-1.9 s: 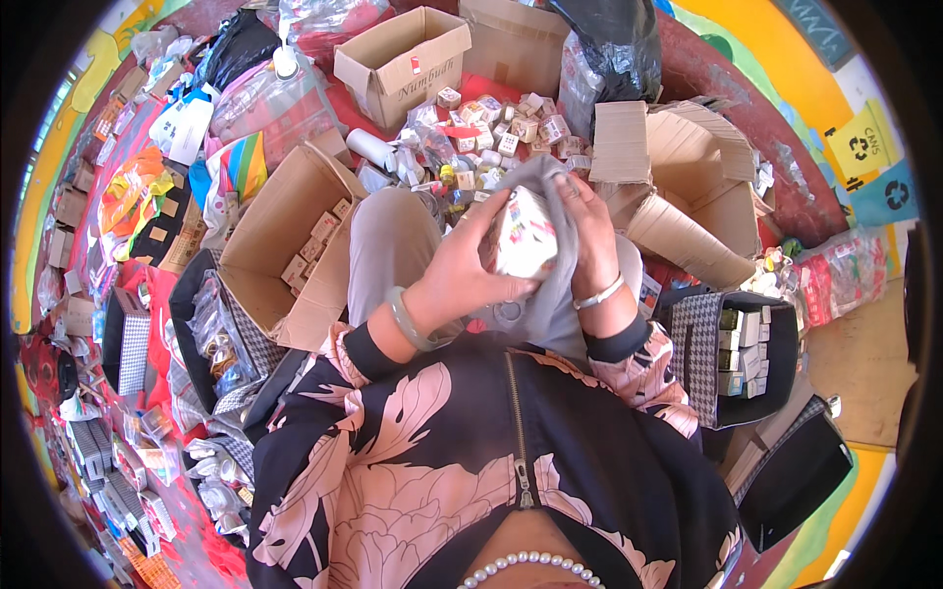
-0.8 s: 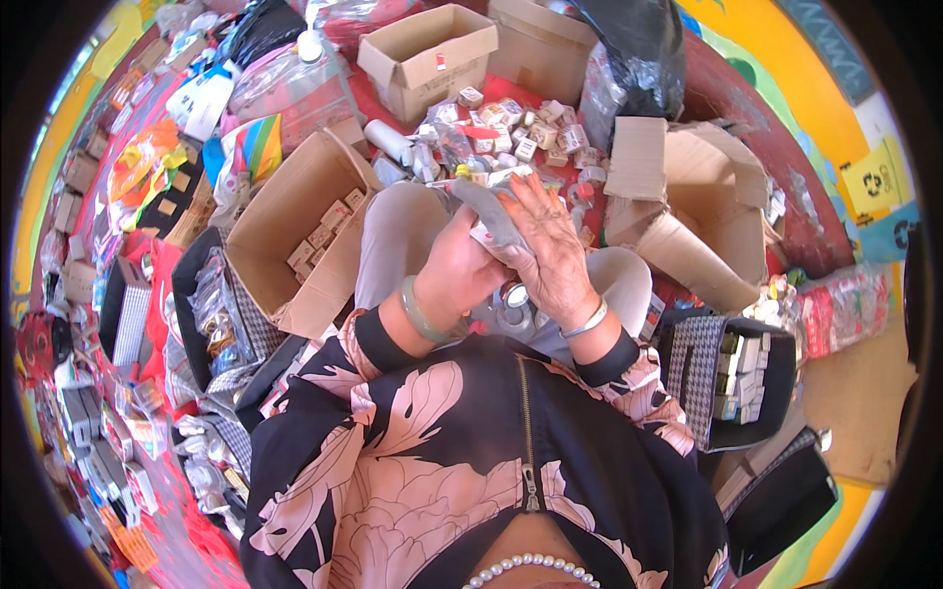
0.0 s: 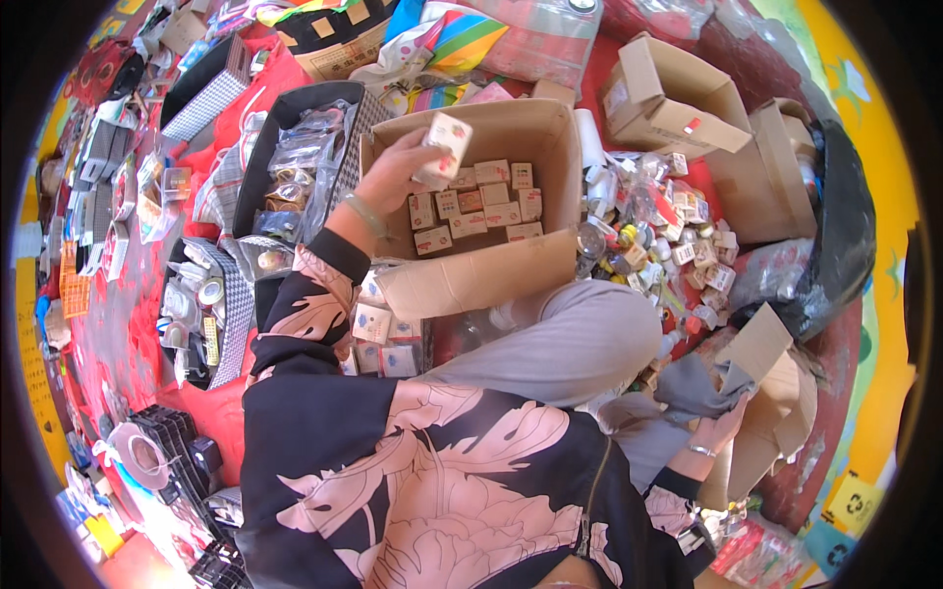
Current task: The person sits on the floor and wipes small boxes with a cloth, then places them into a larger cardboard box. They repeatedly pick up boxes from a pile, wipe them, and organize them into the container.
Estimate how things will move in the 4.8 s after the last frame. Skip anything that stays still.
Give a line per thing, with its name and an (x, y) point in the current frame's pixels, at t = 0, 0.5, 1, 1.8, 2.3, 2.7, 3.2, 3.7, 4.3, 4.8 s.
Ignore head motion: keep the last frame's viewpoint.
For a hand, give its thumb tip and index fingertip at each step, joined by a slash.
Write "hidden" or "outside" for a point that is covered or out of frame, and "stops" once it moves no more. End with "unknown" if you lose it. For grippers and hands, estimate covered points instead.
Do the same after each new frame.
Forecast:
small white box with red and pink print: (443, 149) (477, 214) (489, 248) (497, 253) (486, 245) (492, 252) (488, 252) (489, 253) (475, 245) hidden
grey cloth: (693, 390) (695, 393) (685, 382) (681, 374) (680, 375) (675, 371) (674, 371) (670, 365) (699, 377) (734, 369)
left hand: (443, 148)/(446, 135) (472, 227)/(473, 202) (483, 257)/(483, 240) (484, 269)/(490, 244) (469, 258)/(482, 234) (482, 268)/(487, 238) (479, 263)/(462, 262) (477, 264)/(473, 262) (447, 249)/(447, 243) (685, 300)/(704, 259)
right hand: (746, 392)/(741, 381) (736, 381)/(727, 372) (720, 369)/(712, 362) (712, 358)/(703, 350) (709, 358)/(701, 351) (707, 353)/(698, 347) (704, 351)/(694, 345) (704, 348)/(694, 341) (746, 386)/(741, 370) (750, 379)/(729, 369)

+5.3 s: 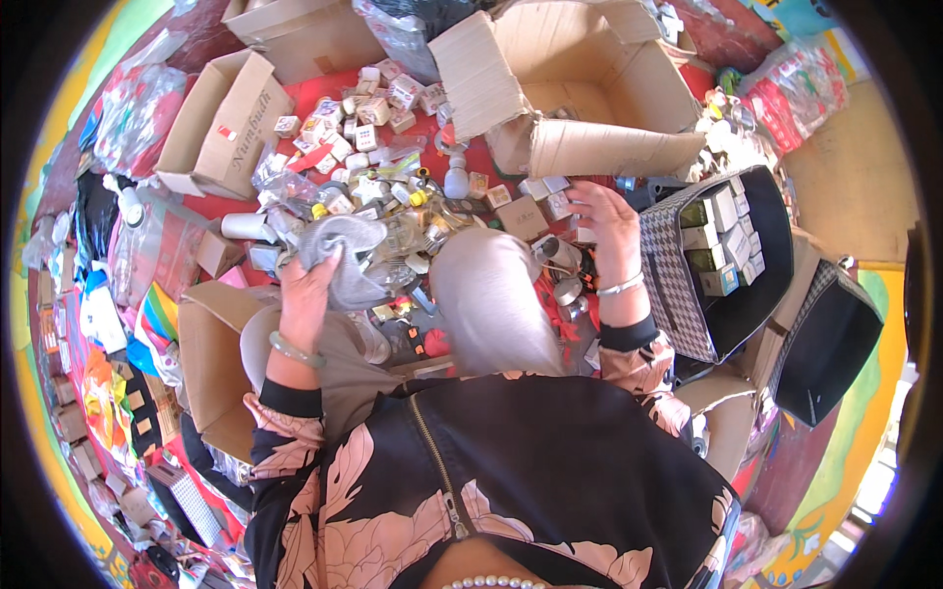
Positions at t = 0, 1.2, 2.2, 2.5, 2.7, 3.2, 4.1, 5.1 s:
grey cloth: (346, 256) (358, 287) (352, 300) (303, 286) (334, 253) (385, 214) (356, 214) (354, 241)
small white box with dark and yellow print: hidden (568, 218) (332, 218) (240, 216) (260, 200) (270, 188) (361, 237) (348, 239)
left hand: (335, 255)/(337, 241) (339, 274)/(338, 288) (320, 247)/(330, 200) (242, 235)/(262, 209) (262, 221)/(281, 199) (270, 205)/(288, 196) (350, 248)/(370, 212) (336, 240)/(361, 215)
right hand: (588, 196)/(573, 192) (557, 211)/(569, 207) (359, 188)/(351, 168) (342, 261)/(341, 237) (368, 235)/(364, 221) (414, 147)/(404, 144) (365, 230)/(351, 191) (355, 260)/(326, 201)

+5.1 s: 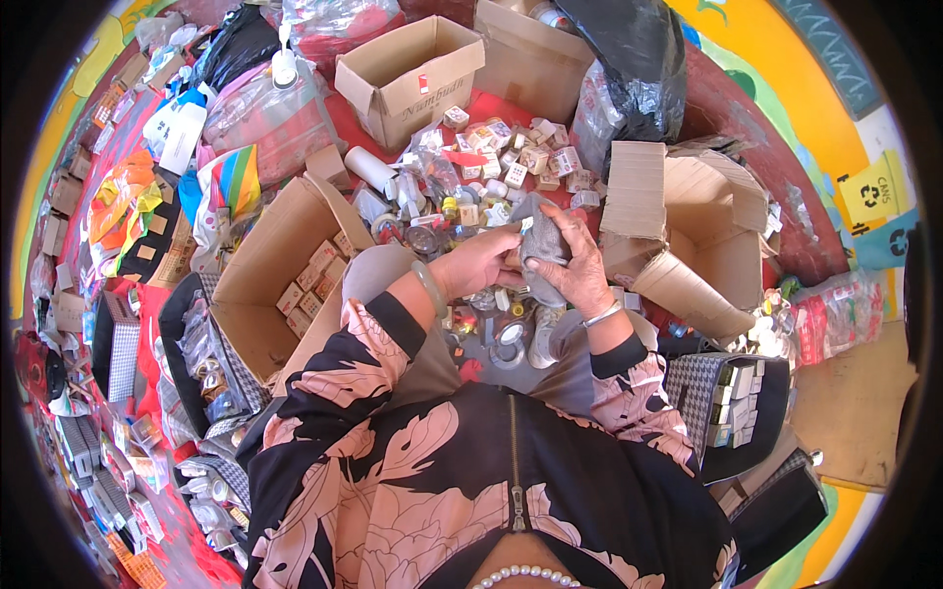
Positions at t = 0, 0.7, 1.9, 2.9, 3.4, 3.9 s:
grey cloth: (542, 250) (594, 223) (575, 234) (575, 247) (569, 248) (555, 254)
small white box with dark and yellow print: (525, 244) (541, 221) (541, 226) (547, 235) (537, 229) (512, 210)
left hand: (522, 239)/(541, 236) (528, 253)/(526, 196) (528, 237)/(520, 197) (544, 266)/(542, 202) (541, 256)/(533, 206) (500, 235)/(504, 187)
right hand: (530, 263)/(544, 208) (622, 215)/(594, 193) (605, 205)/(598, 197) (589, 208)/(563, 208) (576, 211)/(561, 208) (603, 200)/(587, 207)

